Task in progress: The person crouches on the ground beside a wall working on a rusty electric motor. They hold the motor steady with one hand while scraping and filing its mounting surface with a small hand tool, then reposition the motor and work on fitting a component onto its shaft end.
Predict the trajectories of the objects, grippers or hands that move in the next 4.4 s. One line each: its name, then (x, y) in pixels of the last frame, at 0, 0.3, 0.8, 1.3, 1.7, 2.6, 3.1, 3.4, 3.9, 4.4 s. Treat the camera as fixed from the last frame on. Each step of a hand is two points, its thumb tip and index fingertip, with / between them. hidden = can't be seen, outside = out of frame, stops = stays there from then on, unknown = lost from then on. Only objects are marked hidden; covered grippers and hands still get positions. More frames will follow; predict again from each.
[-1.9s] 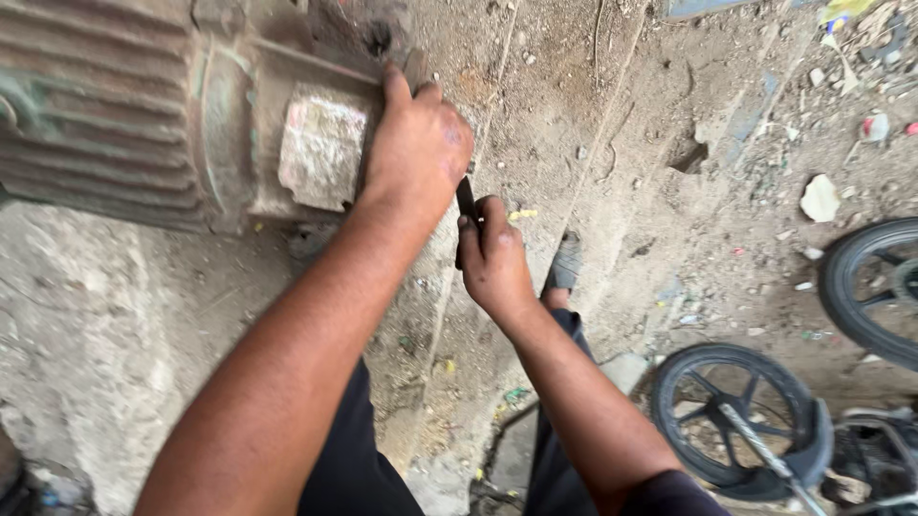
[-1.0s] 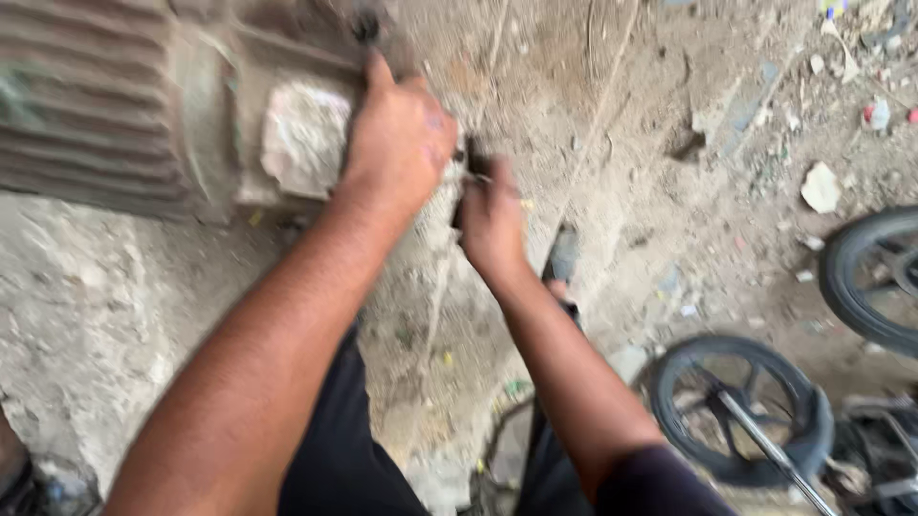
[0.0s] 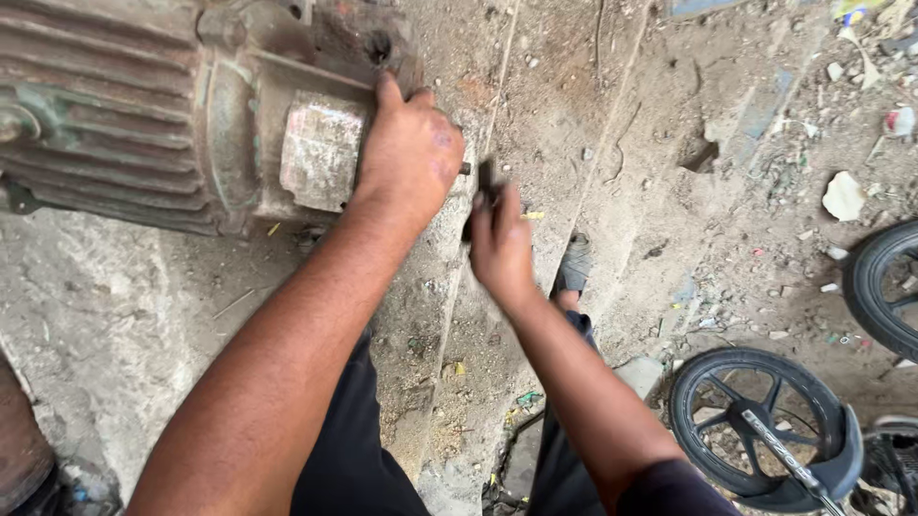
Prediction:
dark flat metal file: (486, 183) (479, 182) (487, 188) (473, 217) (450, 212) (473, 186) (465, 185) (444, 215) (452, 198) (452, 200)
right hand: (473, 211)/(474, 199) (461, 209)/(466, 206) (467, 222)/(465, 202) (459, 218)/(462, 218) (459, 213)/(463, 202) (465, 200)/(471, 198) (461, 204)/(469, 199) (450, 217)/(457, 203) (455, 216)/(462, 197) (447, 225)/(452, 216)

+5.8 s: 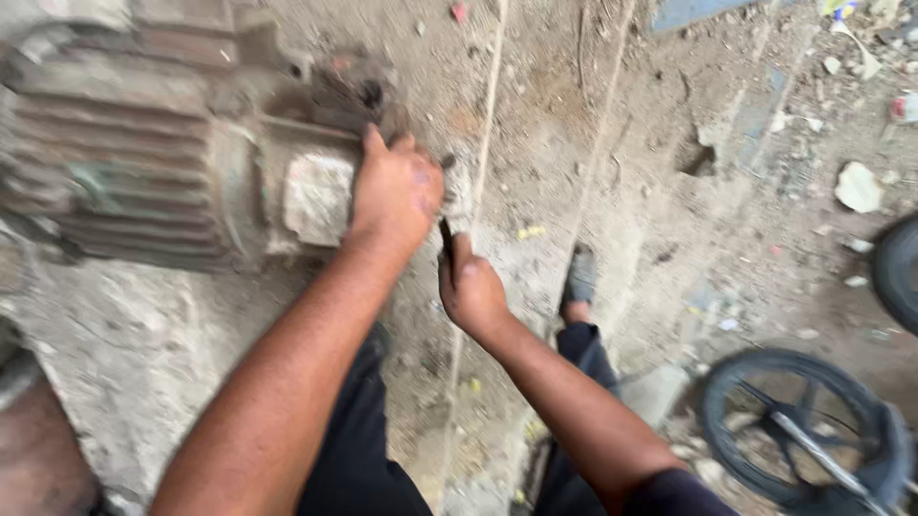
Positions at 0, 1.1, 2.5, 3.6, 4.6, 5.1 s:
dark flat metal file: (446, 239) (449, 239) (452, 232) (447, 240) (449, 221) (465, 206)

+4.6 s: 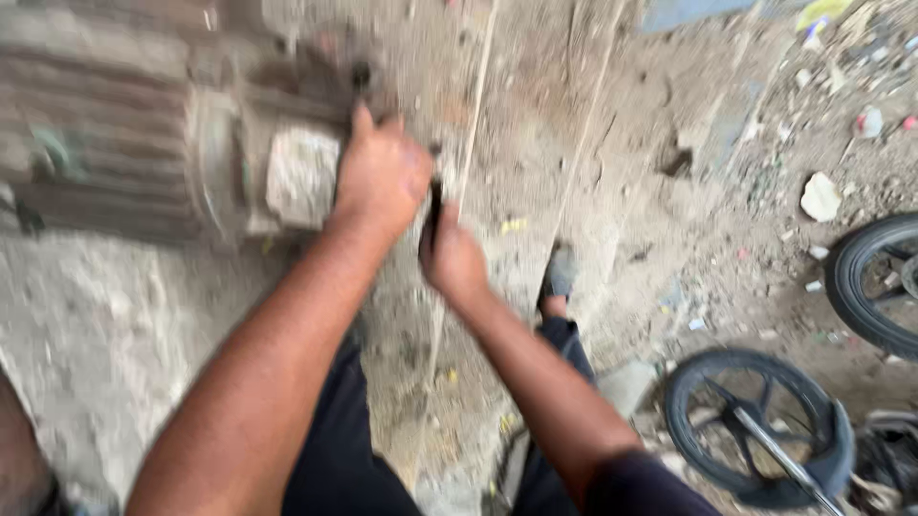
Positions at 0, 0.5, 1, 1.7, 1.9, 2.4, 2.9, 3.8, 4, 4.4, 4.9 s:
dark flat metal file: (435, 209) (451, 195) (466, 208) (428, 296) (387, 305) (373, 304) (425, 256) (457, 188) (476, 227) (478, 213) (485, 222)
brown and green sandpaper piece: hidden hidden hidden (344, 242) (344, 242) (353, 234) (493, 236) (460, 169) (464, 170) hidden hidden
left hand: (410, 169)/(403, 174) (420, 167)/(413, 169) (420, 164)/(412, 163) (417, 283)/(395, 284) (380, 271)/(390, 270) (372, 302)/(381, 303) (439, 263)/(440, 255) (427, 165)/(440, 152) (434, 163)/(444, 142) (455, 161)/(459, 139) (461, 172)/(471, 150)
right hand: (434, 236)/(447, 215) (444, 226)/(451, 214) (446, 223)/(451, 207) (431, 285)/(434, 271) (390, 293)/(389, 285) (373, 251)/(358, 222) (495, 230)/(494, 221) (473, 184)/(456, 167) (485, 181)/(470, 163) (500, 198)/(497, 145) (497, 205)/(503, 138)

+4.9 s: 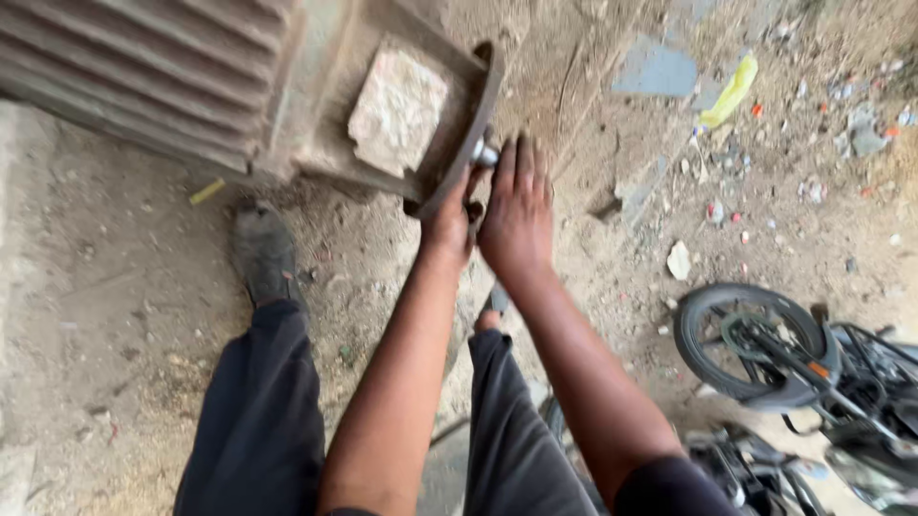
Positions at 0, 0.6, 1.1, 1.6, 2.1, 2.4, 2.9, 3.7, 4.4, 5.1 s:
dark flat metal file: (473, 218) (469, 218) (474, 233) (478, 230) (483, 230) (489, 229) (492, 226) hidden hidden (487, 210)
brown and green sandpaper piece: hidden hidden (534, 185) (505, 163) (506, 160) (509, 161) (513, 154) (505, 176) (498, 196) hidden
left hand: (466, 161)/(471, 142) (466, 159)/(467, 144) (459, 164)/(467, 150) (467, 164)/(470, 152) (471, 167)/(470, 158) (479, 158)/(480, 154) (473, 170)/(472, 161) (473, 157)/(456, 146) (474, 157)/(473, 144) (475, 151)/(471, 141)
right hand: (491, 203)/(518, 138) (479, 201)/(511, 138) (537, 193)/(533, 167) (512, 196)/(513, 148) (518, 191)/(513, 148) (512, 181)/(513, 148) (523, 190)/(517, 143) (518, 194)/(525, 137) (518, 207)/(515, 156) (504, 200)/(521, 138)

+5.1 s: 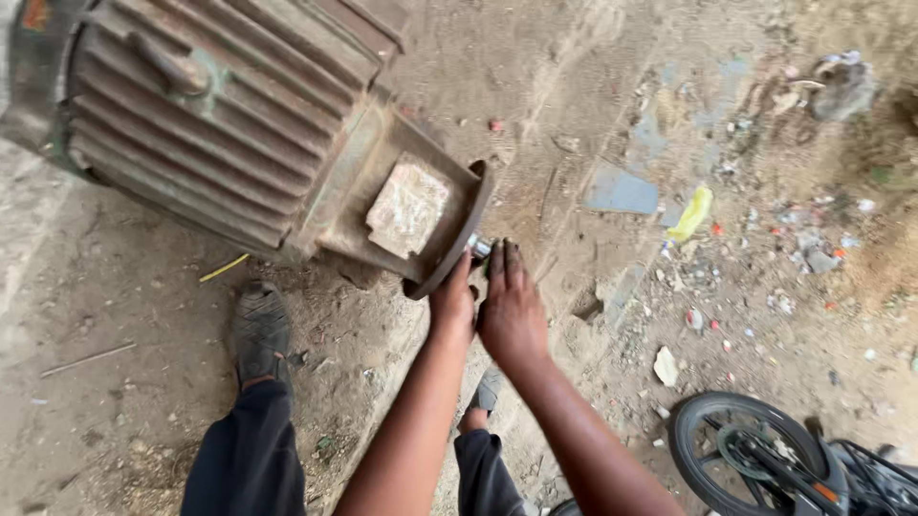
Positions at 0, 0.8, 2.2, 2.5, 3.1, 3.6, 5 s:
right hand: (491, 293)/(506, 241) (489, 286)/(499, 239) (503, 277)/(497, 239) (485, 266)/(499, 228) (479, 276)/(501, 224) (478, 284)/(500, 228) (489, 294)/(503, 236)

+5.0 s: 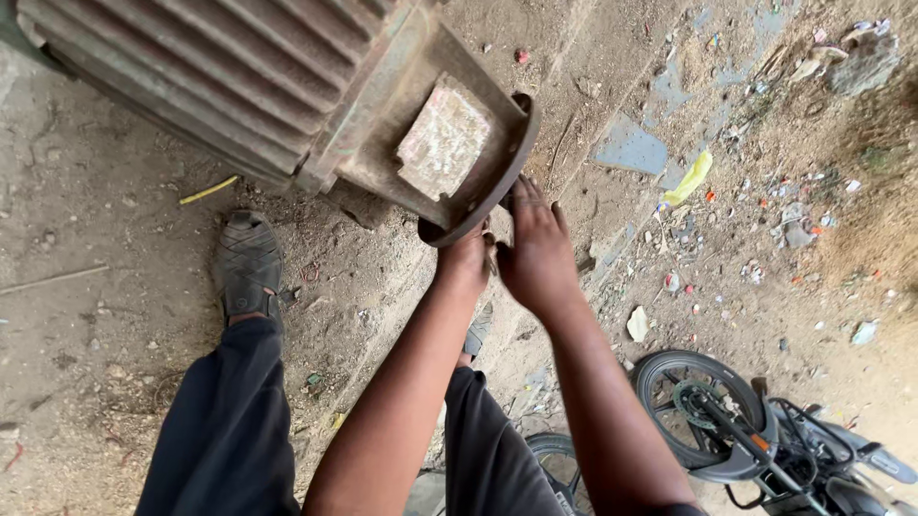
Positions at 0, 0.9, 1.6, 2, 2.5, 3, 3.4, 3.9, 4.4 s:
dark flat metal file: (489, 258) hidden hidden (476, 256) (473, 263) (470, 271) (467, 277) (486, 435) (504, 462)
brown and green sandpaper piece: hidden hidden hidden hidden hidden hidden (509, 208) (500, 197) (442, 285)
left hand: (485, 196)/(478, 196) (463, 185)/(488, 177) (471, 195)/(477, 196) (470, 200)/(480, 196) (485, 197)/(487, 189) (488, 194)/(486, 191) (467, 205)/(480, 204) (476, 432)/(468, 429) (510, 469)/(487, 455)
right hand: (499, 242)/(522, 180) (486, 232)/(517, 182) (487, 229)/(520, 175) (484, 233)/(516, 173) (490, 229)/(518, 176) (486, 230)/(518, 177) (525, 223)/(518, 198) (508, 207)/(502, 183) (454, 299)/(440, 277)

